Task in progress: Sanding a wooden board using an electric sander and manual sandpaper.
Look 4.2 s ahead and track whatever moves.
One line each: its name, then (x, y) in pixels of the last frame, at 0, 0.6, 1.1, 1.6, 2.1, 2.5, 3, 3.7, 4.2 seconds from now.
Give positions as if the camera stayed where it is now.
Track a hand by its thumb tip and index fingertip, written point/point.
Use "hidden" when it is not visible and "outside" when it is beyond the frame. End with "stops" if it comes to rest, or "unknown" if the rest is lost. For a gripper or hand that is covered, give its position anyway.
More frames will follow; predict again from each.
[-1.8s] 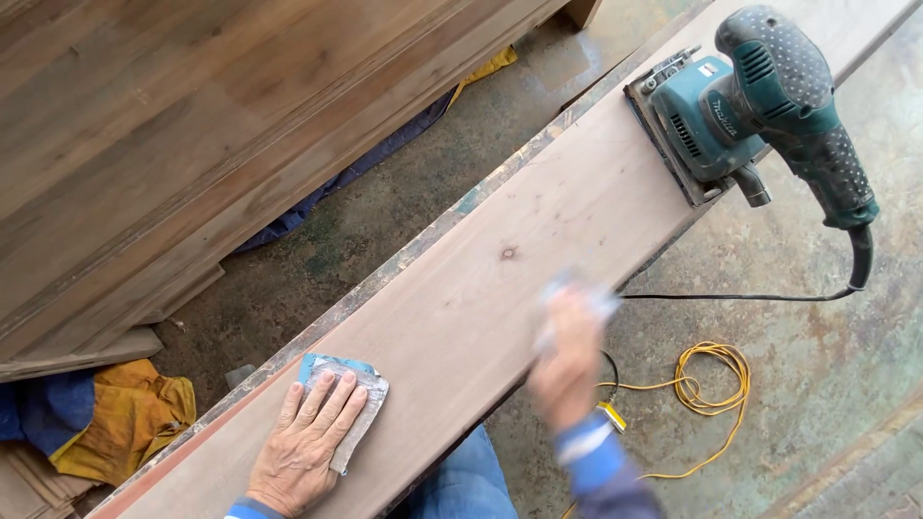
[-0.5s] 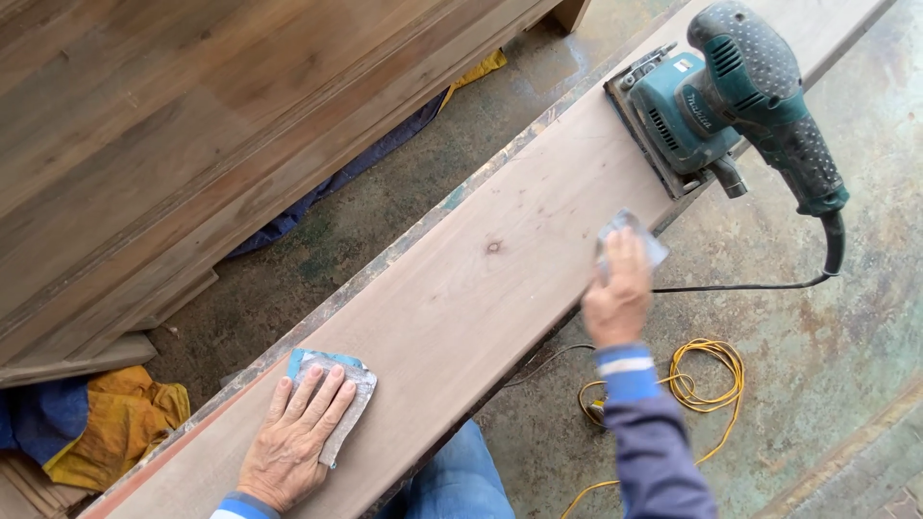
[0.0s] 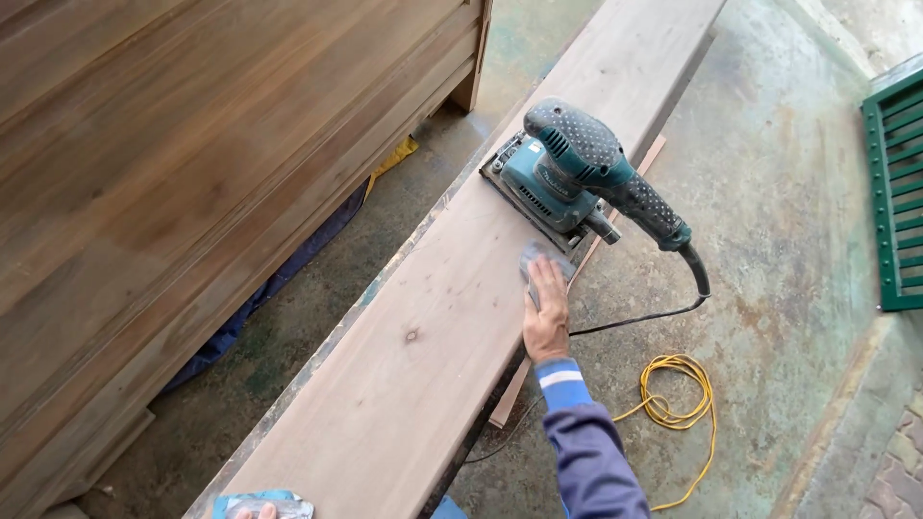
pale grey sandpaper piece: (545, 270) (481, 265) (404, 296) (387, 348) (380, 381) (460, 348) (447, 408) outside outside
right hand: (523, 298)/(520, 272) (460, 285)/(463, 258) (394, 323)/(388, 289) (380, 384)/(373, 337) (390, 415)/(369, 379) (442, 377)/(444, 342) (447, 436)/(433, 398) outside outside

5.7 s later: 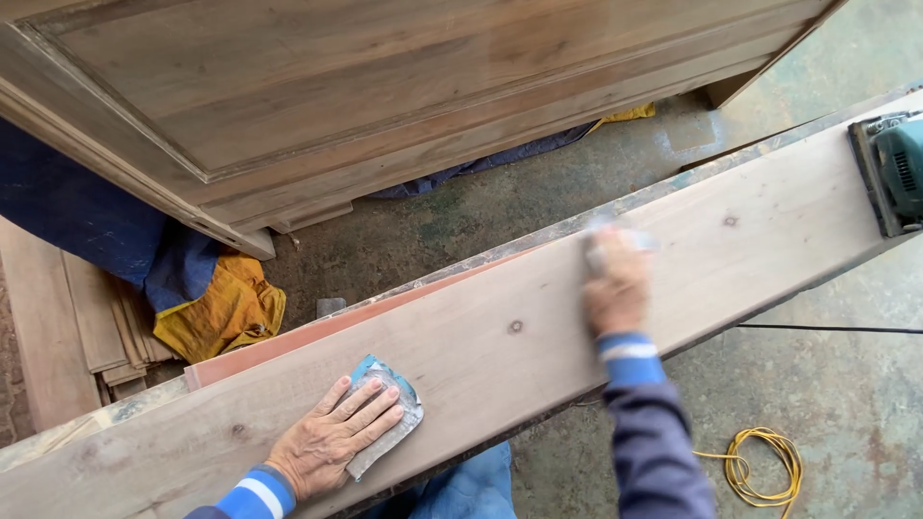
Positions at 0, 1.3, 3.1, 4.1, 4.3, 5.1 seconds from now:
sandpaper piece with blue edge: (381, 409) (364, 411) (507, 349) (400, 413) (320, 442) (259, 481)
pale grey sandpaper piece: (614, 242) (553, 402) (631, 298) (744, 275) (384, 388) (618, 252)
left hand: (369, 447)/(403, 407) (389, 419)/(406, 407) (522, 374)/(546, 351) (378, 456)/(414, 412) (297, 490)/(343, 439) outside/(270, 480)
right hand: (605, 258)/(591, 240) (580, 399)/(579, 371) (637, 313)/(637, 275) (698, 279)/(689, 270) (425, 404)/(411, 352) (571, 278)/(566, 257)

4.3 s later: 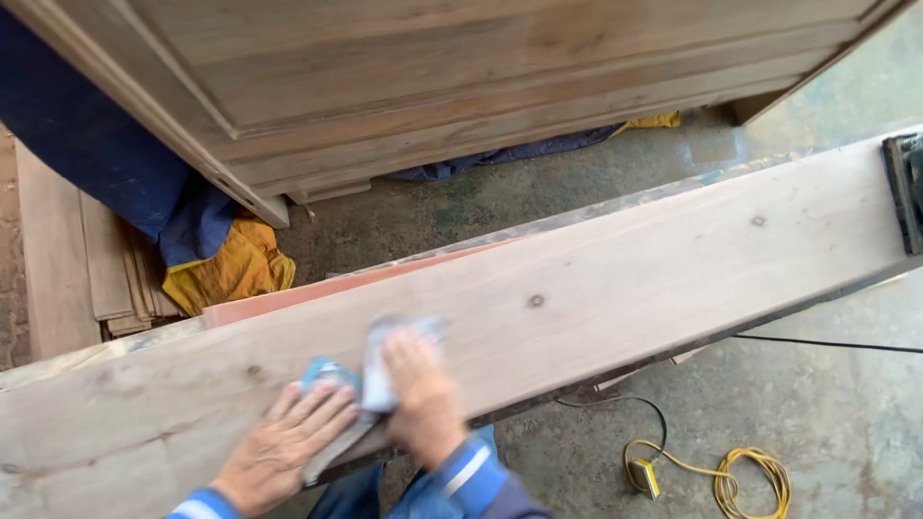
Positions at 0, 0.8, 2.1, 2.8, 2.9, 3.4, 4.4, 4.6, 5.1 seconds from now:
sandpaper piece with blue edge: (335, 408) (272, 440) (710, 250) (710, 313) (778, 286) (539, 337) (438, 323) (523, 295) (626, 269)
pale grey sandpaper piece: (401, 360) (638, 249) (789, 250) (757, 324) (822, 303) (604, 363) (515, 326) (598, 288) (688, 274)
left hand: (309, 451)/(357, 407) (266, 480)/(284, 439) (683, 287)/(726, 258) (687, 354)/(739, 319) (748, 326)/(800, 293) (549, 362)/(570, 349) (468, 339)/(483, 322) (517, 319)/(547, 292) (604, 307)/(647, 269)
right hand: (438, 380)/(430, 328) (590, 272)/(586, 251) (751, 258)/(769, 239) (739, 332)/(764, 315) (796, 310)/(814, 294) (590, 367)/(606, 345) (508, 333)/(519, 312) (594, 310)/(593, 273) (671, 296)/(681, 256)

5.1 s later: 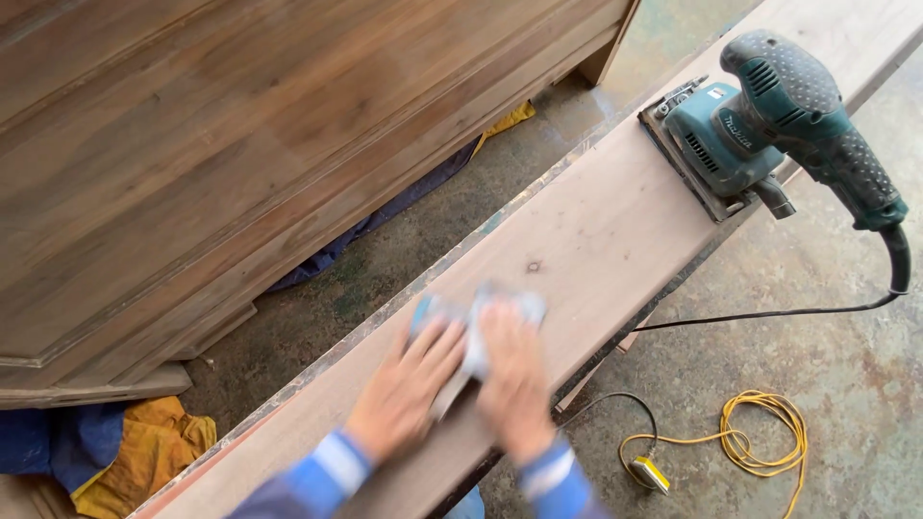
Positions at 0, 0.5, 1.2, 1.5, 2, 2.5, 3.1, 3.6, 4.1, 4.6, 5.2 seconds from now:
sandpaper piece with blue edge: (441, 346) (566, 283) outside (335, 518) outside (531, 335) (444, 448) (559, 319) outside outside outside
pale grey sandpaper piece: (503, 327) (623, 271) (482, 409) (545, 279) (598, 182) (621, 272) (504, 436) (650, 276) outside outside outside
left hand: (433, 397)/(460, 339) (564, 322)/(588, 271) (338, 518)/outside outside outside (522, 381)/(549, 320) (456, 485)/(476, 445) (538, 360)/(568, 314) outside outside outside
right hand: (494, 359)/(489, 311) (613, 294)/(603, 254) (478, 421)/(469, 392) (515, 315)/(522, 275) (570, 221)/(562, 185) (601, 294)/(599, 262) (497, 446)/(497, 414) (607, 300)/(623, 265) outside outside outside

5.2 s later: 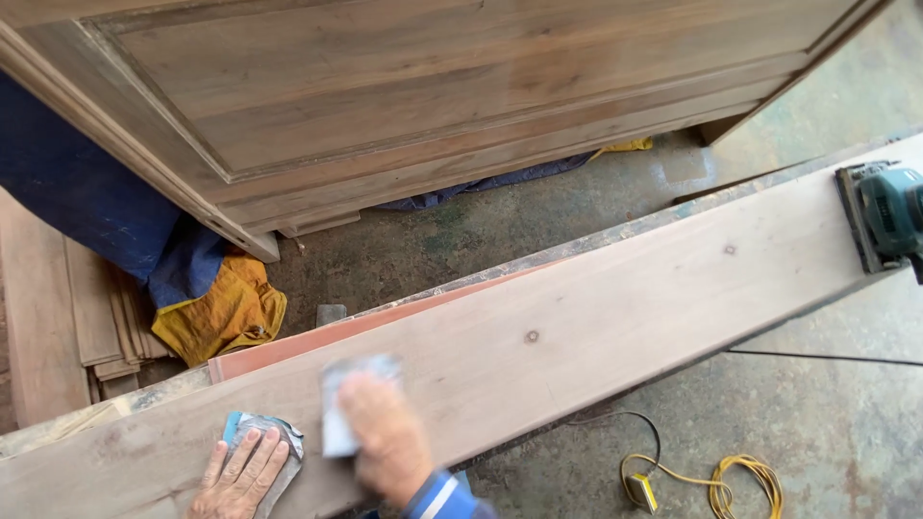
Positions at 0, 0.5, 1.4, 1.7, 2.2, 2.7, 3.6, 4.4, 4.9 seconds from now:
sandpaper piece with blue edge: (264, 454) (569, 252) (440, 400) (351, 442) (344, 444) (384, 425) (309, 485) (320, 475) (223, 481)
pale grey sandpaper piece: (361, 402) (706, 277) (533, 352) (500, 370) (561, 349) (616, 335) (565, 388) (525, 380) (529, 316)
left hand: (271, 484)/(281, 445) (554, 290)/(583, 252) (419, 427)/(456, 386) (345, 490)/(374, 439) (338, 485)/(366, 437) (379, 451)/(411, 414) outside/(329, 484) (303, 516)/(340, 472) outside/(239, 479)
right hand: (396, 414)/(379, 366) (671, 288)/(683, 264) (496, 373)/(521, 341) (498, 385)/(491, 359) (522, 366)/(528, 343) (595, 345)/(599, 322) (545, 401)/(560, 374) (495, 402)/(510, 366) (492, 340)/(491, 311)

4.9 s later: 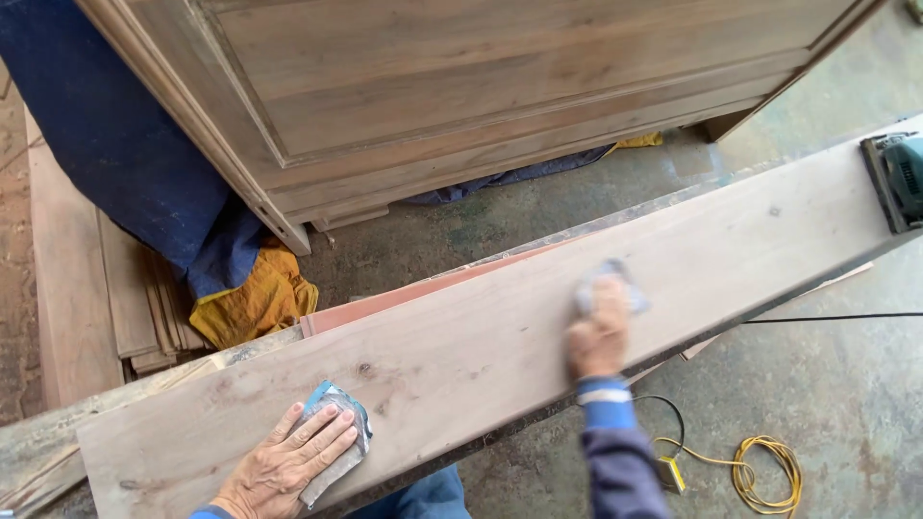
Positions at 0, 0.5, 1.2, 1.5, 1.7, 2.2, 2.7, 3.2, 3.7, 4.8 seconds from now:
sandpaper piece with blue edge: (335, 434) (334, 442) (344, 433) (363, 410) (525, 315) (302, 409) (227, 432) (228, 429) (218, 431) (551, 283)
pale grey sandpaper piece: (610, 291) (656, 245) (555, 272) (470, 328) (659, 306) (412, 344) (364, 340) (316, 376) (349, 345) (632, 309)
left hand: (314, 478)/(353, 431) (320, 479)/(353, 437) (335, 466)/(366, 425) (358, 434)/(387, 392) (517, 329)/(536, 303) (289, 440)/(318, 396) (214, 474)/(241, 412) (212, 475)/(238, 416) (205, 476)/(230, 411) (532, 310)/(563, 276)
right hand: (573, 314)/(572, 287) (621, 269)/(627, 236) (535, 303)/(540, 262) (485, 358)/(465, 317) (630, 321)/(637, 296) (424, 381)/(409, 327) (397, 358)/(377, 312) (347, 398)/(311, 352) (355, 378)/(341, 330) (611, 325)/(621, 300)

